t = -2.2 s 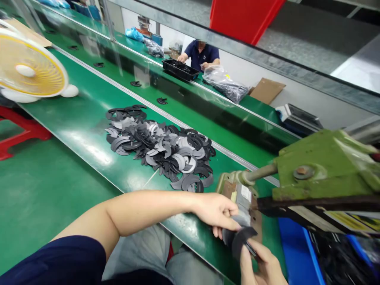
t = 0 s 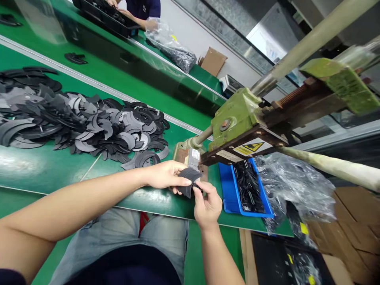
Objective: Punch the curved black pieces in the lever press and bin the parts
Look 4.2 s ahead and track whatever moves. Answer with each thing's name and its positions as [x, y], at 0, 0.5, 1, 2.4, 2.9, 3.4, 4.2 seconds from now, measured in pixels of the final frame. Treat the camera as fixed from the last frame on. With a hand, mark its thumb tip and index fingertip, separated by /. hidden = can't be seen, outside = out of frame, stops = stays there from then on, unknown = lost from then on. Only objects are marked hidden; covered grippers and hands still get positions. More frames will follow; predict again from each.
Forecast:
black and grey curved piece assembly: [188, 180] [182, 141] hidden [156, 96] stops
thin black strip: hidden hidden hidden [265, 189] [193, 186] [193, 188] [189, 194]
left hand: [192, 183]/[192, 182] [183, 145]/[179, 147] [171, 104]/[170, 99] [186, 173]/[181, 174] [189, 190]/[193, 182] [189, 191]/[193, 184] [192, 198]/[193, 195]
right hand: [195, 188]/[195, 183] [217, 191]/[218, 187] [217, 191]/[216, 188] [269, 193]/[265, 188] [202, 184]/[198, 187] [201, 186]/[197, 189] [199, 201]/[198, 197]

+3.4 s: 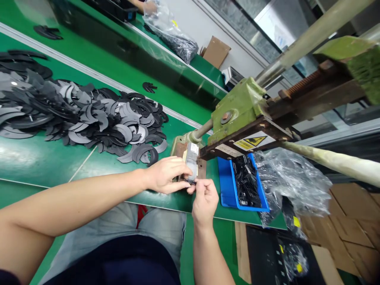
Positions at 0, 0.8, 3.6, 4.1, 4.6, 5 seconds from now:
tape-wrapped press lever: [340, 163] [340, 163] hidden hidden [280, 190] [288, 198]
thin black strip: [191, 182] [187, 189] hidden hidden hidden hidden
grey curved piece: hidden hidden hidden hidden [171, 132] [191, 158]
left hand: [187, 185]/[191, 178] [190, 192]/[191, 189] [144, 94]/[145, 89] unknown
right hand: [199, 181]/[196, 184] [197, 195]/[196, 192] unknown

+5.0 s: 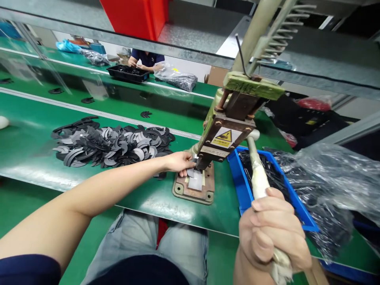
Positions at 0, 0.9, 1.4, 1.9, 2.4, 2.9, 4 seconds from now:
tape-wrapped press lever: [260, 180] hidden hidden [259, 176] [260, 180] [253, 179] [247, 179]
black curved piece: hidden hidden hidden [178, 136] [176, 143] [180, 160] [188, 167]
left hand: [198, 166]/[191, 164] [165, 127]/[166, 128] [172, 137]/[168, 127] [177, 143]/[173, 141] [179, 145]/[181, 147] [177, 167]/[181, 163] [190, 166]/[186, 167]

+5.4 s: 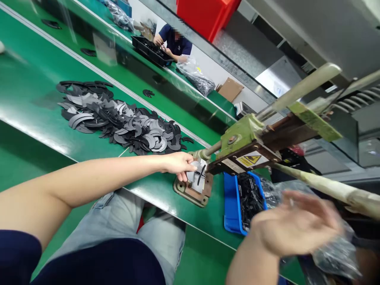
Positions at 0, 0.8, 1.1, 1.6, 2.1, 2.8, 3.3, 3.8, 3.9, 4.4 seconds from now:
grey curved piece: [201, 175] [193, 195] [191, 199] [193, 203] hidden hidden hidden hidden hidden hidden
black curved piece: [194, 170] [192, 193] [193, 199] [205, 204] [193, 115] [200, 125] stops
thin black strip: hidden hidden hidden hidden hidden hidden hidden [237, 216] [211, 211] [198, 213]
left hand: [201, 170]/[192, 169] [193, 191]/[180, 192] [196, 191]/[181, 193] [205, 200]/[197, 199] [189, 120]/[189, 117] [182, 191]/[182, 190] [181, 191]/[177, 191] [190, 205]/[196, 198] [197, 216]/[205, 206] [193, 217]/[199, 212]
right hand: [311, 216]/[322, 204] [191, 197]/[189, 192] [192, 201]/[189, 197] [203, 206]/[204, 198] [219, 212]/[219, 207] [244, 218]/[243, 212] [251, 202]/[249, 196] [240, 220]/[238, 212] [220, 221]/[218, 213] [200, 218]/[200, 211]

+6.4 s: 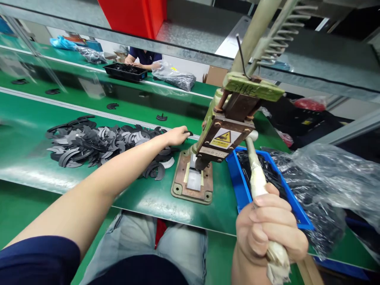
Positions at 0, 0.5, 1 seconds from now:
dark grey curved piece: [189, 134] [191, 168] [189, 169]
left hand: [189, 135]/[187, 138] [197, 166]/[189, 164] [197, 170]/[192, 167]

